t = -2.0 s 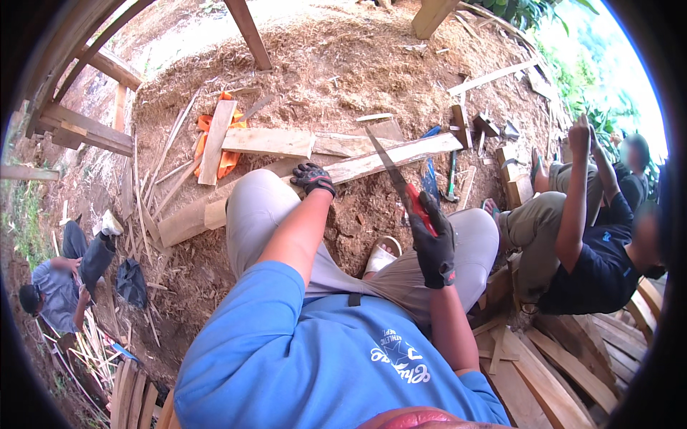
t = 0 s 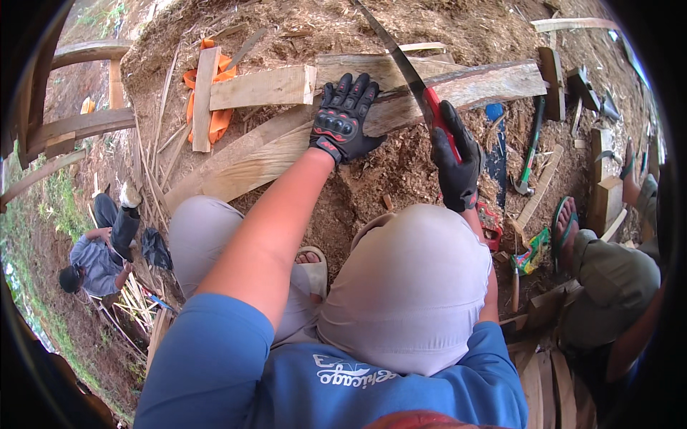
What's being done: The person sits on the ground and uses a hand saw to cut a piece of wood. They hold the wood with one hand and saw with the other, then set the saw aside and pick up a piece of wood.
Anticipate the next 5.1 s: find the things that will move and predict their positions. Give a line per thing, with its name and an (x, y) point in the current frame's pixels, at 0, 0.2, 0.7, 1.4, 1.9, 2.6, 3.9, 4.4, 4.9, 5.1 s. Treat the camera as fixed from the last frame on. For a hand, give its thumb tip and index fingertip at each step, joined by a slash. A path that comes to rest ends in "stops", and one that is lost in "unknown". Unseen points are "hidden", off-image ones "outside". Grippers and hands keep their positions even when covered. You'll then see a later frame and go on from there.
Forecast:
hand saw with red handle: (414, 82) (423, 85) (443, 148) (434, 125) (433, 131) (435, 130) (415, 190) (411, 185) (512, 177) (483, 111)
long wooden plank with bark edge: (370, 116) (375, 115) (376, 113) (385, 114) (384, 114) (387, 114) (416, 115) (416, 115) (368, 117) (367, 108)
short weathered wooden board: (381, 68) (381, 68) (381, 68) (381, 68) (381, 68) (381, 68) (401, 72) outside outside outside
left hand: (385, 134)/(380, 82) (387, 133)/(382, 81) (387, 135)/(384, 84) (387, 132)/(385, 84) (385, 132)/(382, 84) (386, 132)/(381, 84) (369, 76)/(345, 44) (262, 31)/(232, 11) (360, 137)/(346, 92) (358, 121)/(346, 80)
right hand: (441, 137)/(448, 113) (443, 139)/(449, 116) (454, 202)/(464, 177) (441, 178)/(450, 151) (436, 175)/(446, 147) (445, 191)/(459, 163) (464, 294)/(463, 276) (459, 289)/(459, 272) (537, 273)/(544, 239) (507, 175)/(517, 142)

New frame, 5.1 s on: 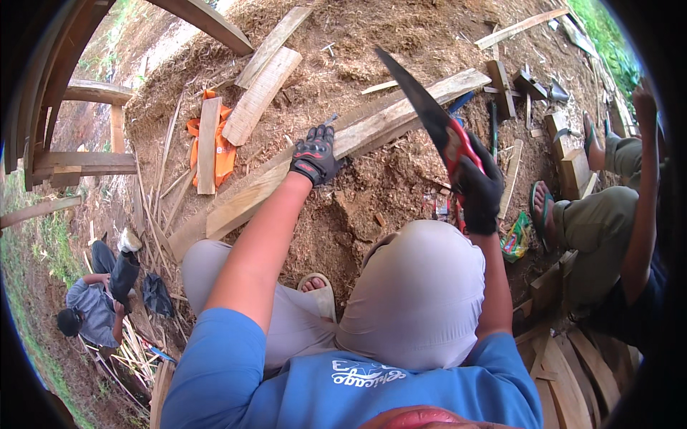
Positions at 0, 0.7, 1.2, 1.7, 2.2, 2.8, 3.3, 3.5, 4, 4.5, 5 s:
hand saw with red handle: (435, 120) (407, 137) (394, 122) (415, 131) (427, 159) (402, 133) (390, 112) (410, 148) (392, 116) (384, 113) (426, 161)
left hand: (341, 157)/(327, 124) (339, 146)/(322, 132) (338, 150)/(331, 144) (342, 147)/(337, 140) (350, 138)/(334, 118) (356, 140)/(338, 120) (360, 135)/(343, 115) (349, 138)/(335, 123) (359, 138)/(345, 120) (350, 136)/(337, 117) (360, 140)/(345, 125)
right hand: (465, 161)/(467, 137) (434, 176)/(437, 154) (422, 161)/(424, 138) (452, 160)/(452, 141) (461, 211)/(464, 189) (430, 179)/(432, 154) (416, 145)/(415, 123) (450, 196)/(450, 174) (412, 147)/(409, 124) (407, 139)/(401, 120) (458, 228)/(461, 201)

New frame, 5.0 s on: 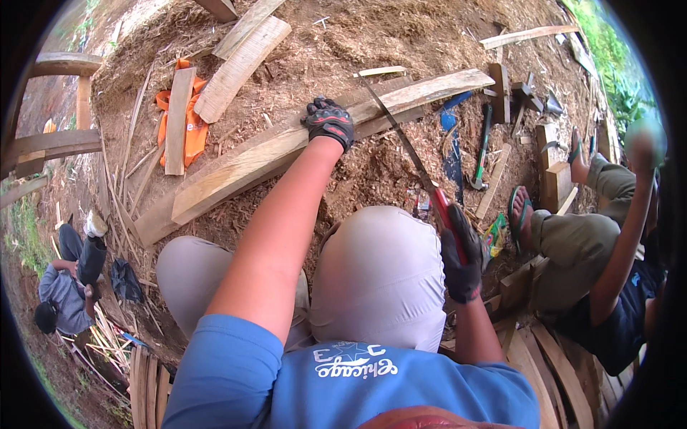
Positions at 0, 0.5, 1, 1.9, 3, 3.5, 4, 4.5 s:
hand saw with red handle: (416, 161) (389, 117) (372, 87) (411, 159) (403, 153) (363, 78) (409, 170) (381, 121)
long wooden plank with bark edge: (336, 122) (327, 120) (321, 111) (319, 109) (325, 125) (326, 126) (322, 129) (321, 129)
left hand: (340, 124)/(324, 106) (333, 125)/(324, 113) (328, 113)/(323, 110) (341, 102)/(327, 95) (344, 116)/(335, 96) (351, 118)/(342, 91) (349, 118)/(341, 93) (343, 118)/(334, 94)
right hand: (444, 233)/(450, 207) (422, 181)/(425, 152) (399, 134)/(398, 111) (443, 233)/(449, 208) (430, 213)/(435, 186) (382, 112)/(385, 90) (437, 234)/(441, 209) (412, 179)/(413, 155)

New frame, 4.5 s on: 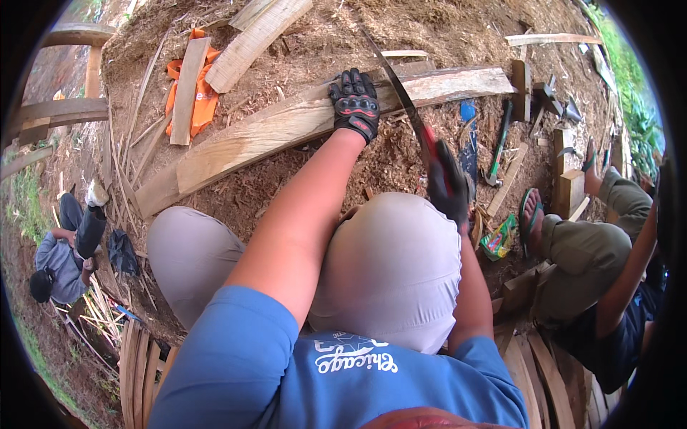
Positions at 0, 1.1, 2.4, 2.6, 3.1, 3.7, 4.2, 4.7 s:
hand saw with red handle: (408, 105) (405, 80) (399, 69) (417, 114) (401, 89) (405, 95) (393, 72) (390, 63)
long wooden plank with bark edge: (343, 107) (347, 91) (346, 90) (343, 92) (341, 90) (341, 86) stops
left hand: (369, 99)/(362, 74) (363, 91)/(362, 68) (362, 92)/(358, 69) (359, 95)/(354, 73) (356, 94)/(349, 70) (357, 90)/(350, 68) stops
right hand: (433, 169)/(437, 144) (431, 121)/(432, 99) (420, 125)/(426, 100) (442, 183)/(451, 156) (420, 135)/(425, 109) (426, 153)/(434, 126) (414, 124)/(421, 96) (407, 107)/(412, 81)

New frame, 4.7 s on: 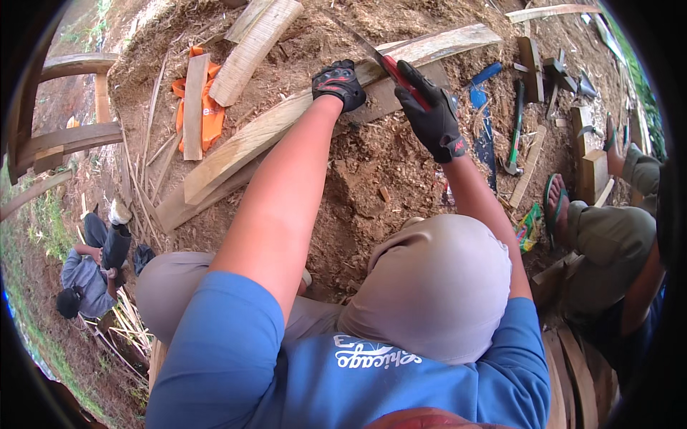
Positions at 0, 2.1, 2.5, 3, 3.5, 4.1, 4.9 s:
hand saw with red handle: (378, 57) (443, 123) (456, 144) (444, 118) (455, 133) (403, 85) (408, 100)
long wooden plank with bark edge: (338, 86) (341, 103) stops
right hand: (403, 100)/(405, 71) (482, 188)/(489, 154) (500, 220)/(503, 183) (495, 189)/(497, 154) (510, 214)/(512, 179) (448, 129)/(446, 101) (447, 156)/(448, 123)

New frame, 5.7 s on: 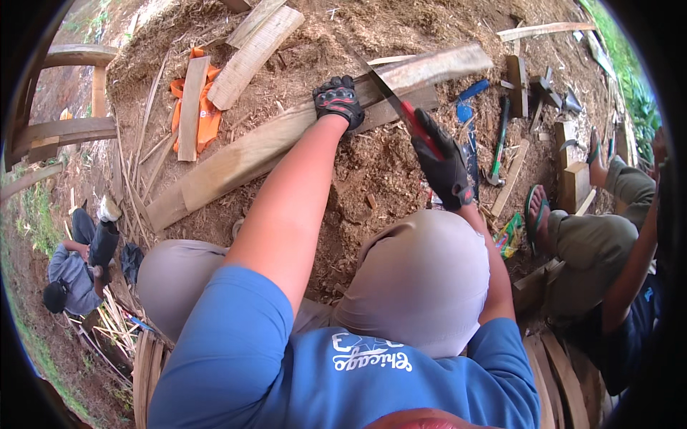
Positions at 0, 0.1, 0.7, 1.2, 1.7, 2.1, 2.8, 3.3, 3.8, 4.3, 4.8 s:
hand saw with red handle: (391, 97) (394, 97) (407, 65) (446, 102) (442, 109) (463, 103) (432, 96) (391, 53) (379, 53) (410, 101) (405, 97)
long wooden plank with bark edge: (336, 105) (340, 102) (334, 92) (338, 99) (338, 96) (354, 89) (357, 94) (348, 93) stops
left hand: (354, 104)/(346, 81) (358, 105)/(351, 81) (346, 92)/(346, 85) (345, 88)/(345, 81) (339, 122)/(335, 73) (354, 113)/(341, 66) (368, 115)/(347, 81) (382, 112)/(356, 65) (378, 102)/(355, 68) stops
right hand: (416, 142)/(419, 113) (415, 144)/(419, 115) (433, 138)/(443, 99) (464, 166)/(477, 137) (456, 172)/(468, 148) (471, 171)/(486, 147) (450, 159)/(462, 133) (412, 93)/(418, 70) (402, 95)/(404, 73) (435, 167)/(441, 142) (427, 155)/(433, 132)

